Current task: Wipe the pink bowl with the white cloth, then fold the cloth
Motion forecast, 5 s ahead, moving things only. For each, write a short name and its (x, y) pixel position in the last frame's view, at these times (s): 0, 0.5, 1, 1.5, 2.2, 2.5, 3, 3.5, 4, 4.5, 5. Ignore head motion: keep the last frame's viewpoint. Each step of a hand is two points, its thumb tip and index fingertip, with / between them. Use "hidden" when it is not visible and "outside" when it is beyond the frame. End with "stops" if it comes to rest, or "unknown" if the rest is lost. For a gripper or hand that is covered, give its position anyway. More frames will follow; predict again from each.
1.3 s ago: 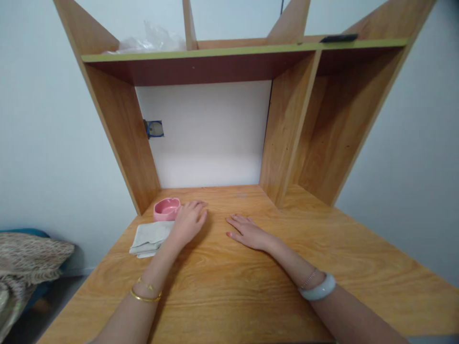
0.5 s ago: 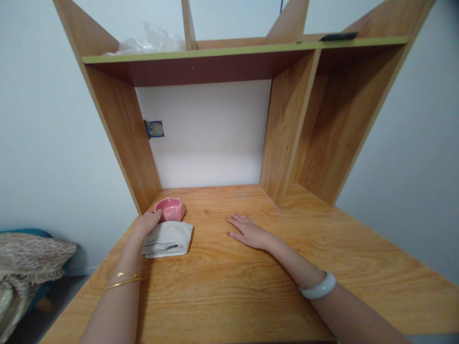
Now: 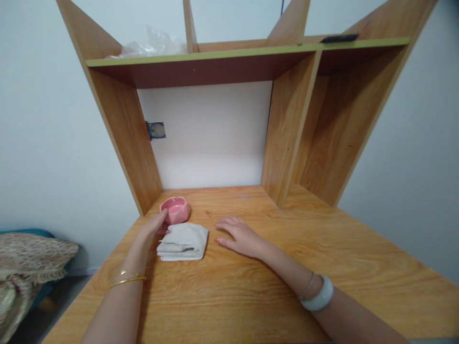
pink bowl: (176, 210) (196, 205) (202, 207) (216, 212) (218, 225) (213, 219) (218, 214) (226, 223) (226, 226) (229, 208) (227, 207)
white cloth: (184, 242) (213, 235) (237, 226) (279, 194) (230, 213) (226, 213) (236, 220) (243, 220) (240, 209) (241, 220) (238, 226)
left hand: (171, 210)/(173, 216) (189, 207)/(197, 215) (197, 211)/(202, 212) (206, 212)/(211, 216) (212, 212)/(209, 214) (210, 209)/(204, 206) (219, 219)/(215, 203) (227, 226)/(224, 204) (226, 235)/(228, 208) (230, 224)/(210, 193) (231, 226)/(217, 203)
right hand: (217, 242)/(214, 229) (234, 229)/(227, 226) (248, 220)/(238, 213) (296, 182)/(292, 178) (239, 215)/(230, 203) (231, 214)/(225, 207) (227, 225)/(239, 200) (236, 215)/(242, 194) (235, 217)/(234, 192) (241, 208)/(244, 193) (226, 216)/(227, 210)

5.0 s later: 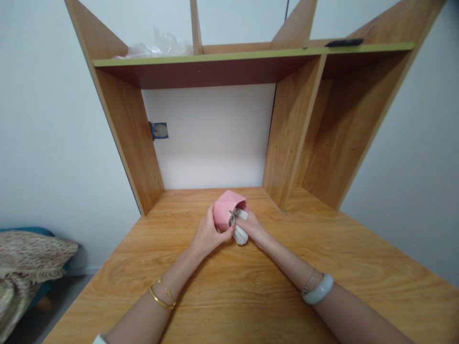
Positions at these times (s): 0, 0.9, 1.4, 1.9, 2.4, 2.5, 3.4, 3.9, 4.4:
pink bowl: (229, 208) (229, 229) (229, 216) (231, 207) (230, 214) (231, 216) (230, 218) (233, 207) (232, 217)
white cloth: (240, 228) (244, 225) (244, 227) (243, 227) (245, 227) (246, 228) (245, 228) (244, 229) (247, 238)
left hand: (234, 228)/(219, 204) (228, 236)/(224, 212) (227, 220)/(212, 193) (236, 229)/(219, 203) (235, 232)/(220, 205) (236, 234)/(221, 207) (230, 226)/(212, 197) (239, 230)/(218, 200) (238, 234)/(221, 206)
right hand: (229, 217)/(229, 212) (237, 220)/(241, 193) (242, 215)/(248, 192) (235, 213)/(240, 199) (239, 215)/(249, 195) (241, 215)/(251, 194) (244, 217)/(249, 192) (237, 211)/(241, 198) (236, 223)/(242, 200)

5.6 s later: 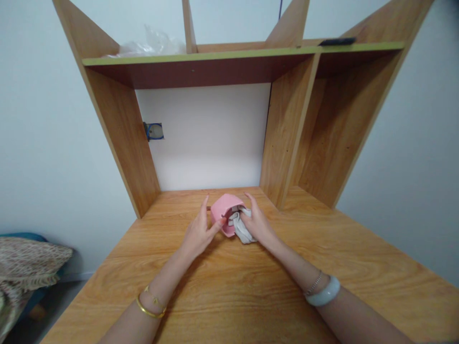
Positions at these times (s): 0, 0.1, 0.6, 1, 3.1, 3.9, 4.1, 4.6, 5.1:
pink bowl: (227, 211) (231, 206) (228, 211) (229, 218) (231, 218) (226, 224) (225, 213) (226, 208) (230, 219)
white cloth: (242, 227) (243, 225) (238, 242) (243, 241) (247, 243) (244, 232) (242, 228) (240, 237) (246, 244)
left hand: (222, 219)/(207, 196) (231, 227)/(211, 199) (231, 231)/(217, 212) (232, 233)/(218, 212) (237, 237)/(219, 210) (229, 232)/(218, 208) (223, 221)/(212, 201) (233, 230)/(218, 217) (233, 237)/(220, 211)
right hand: (241, 213)/(243, 195) (242, 208)/(245, 195) (225, 221)/(226, 215) (233, 220)/(237, 205) (234, 219)/(237, 201) (239, 217)/(240, 194) (241, 213)/(245, 192) (234, 213)/(234, 203) (234, 222)/(243, 199)

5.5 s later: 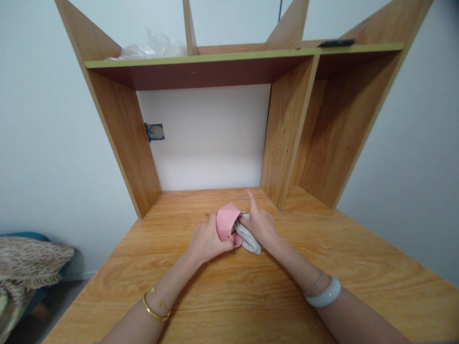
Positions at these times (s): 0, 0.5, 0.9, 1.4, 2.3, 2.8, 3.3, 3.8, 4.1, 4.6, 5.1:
pink bowl: (229, 224) (219, 224) (214, 216) (207, 210) (228, 214) (259, 204) (264, 206) stops
white cloth: (247, 236) (242, 227) (247, 224) (241, 231) (219, 252) (219, 252) (219, 252) (218, 249) (219, 248) (218, 247) (218, 238)
left hand: (235, 238)/(221, 215) (223, 228)/(225, 214) (209, 212)/(210, 222) (203, 206)/(206, 214) (227, 217)/(224, 211) (219, 218)/(220, 220) (217, 220)/(219, 220) (214, 222)/(211, 216) (215, 226)/(214, 216) (214, 222)/(214, 209) (206, 211)/(204, 199)
right hand: (239, 215)/(251, 191) (236, 213)/(249, 192) (246, 210)/(256, 196) (244, 212)/(245, 217) (243, 213)/(235, 204) (272, 203)/(266, 192) (277, 202)/(272, 196) (277, 200)/(274, 196) (260, 198)/(258, 190) (230, 234)/(228, 235) (229, 239)/(232, 240)

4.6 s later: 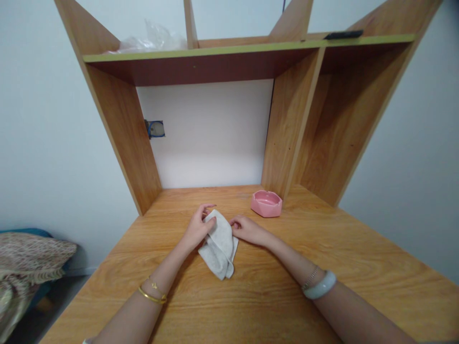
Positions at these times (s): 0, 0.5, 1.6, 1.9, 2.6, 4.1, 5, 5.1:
white cloth: (219, 245) (218, 236) (219, 225) (222, 224) (223, 223) (229, 227) stops
left hand: (214, 220)/(215, 207) (207, 209)/(204, 197) (187, 220)/(183, 212) (204, 220)/(211, 217) (198, 215)/(202, 208) (210, 218)/(212, 221) (210, 222)/(209, 226) (209, 223)/(209, 225)
right hand: (230, 232)/(228, 233) (230, 237)/(233, 238) (249, 212)/(251, 209) (250, 211)/(252, 208) (249, 207)/(251, 202) (223, 229)/(220, 221) (249, 212)/(239, 206) (248, 212)/(238, 207)

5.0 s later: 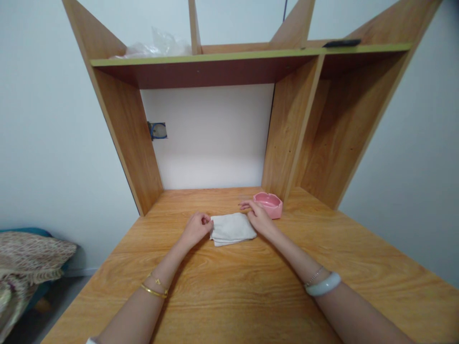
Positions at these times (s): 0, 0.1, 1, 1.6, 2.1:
white cloth: (232, 228) (232, 229) (232, 232) (265, 230) (273, 227)
right hand: (250, 213)/(239, 207) (249, 213)/(239, 208) (245, 224)/(244, 217) (279, 223)/(274, 217) (285, 208)/(284, 208)

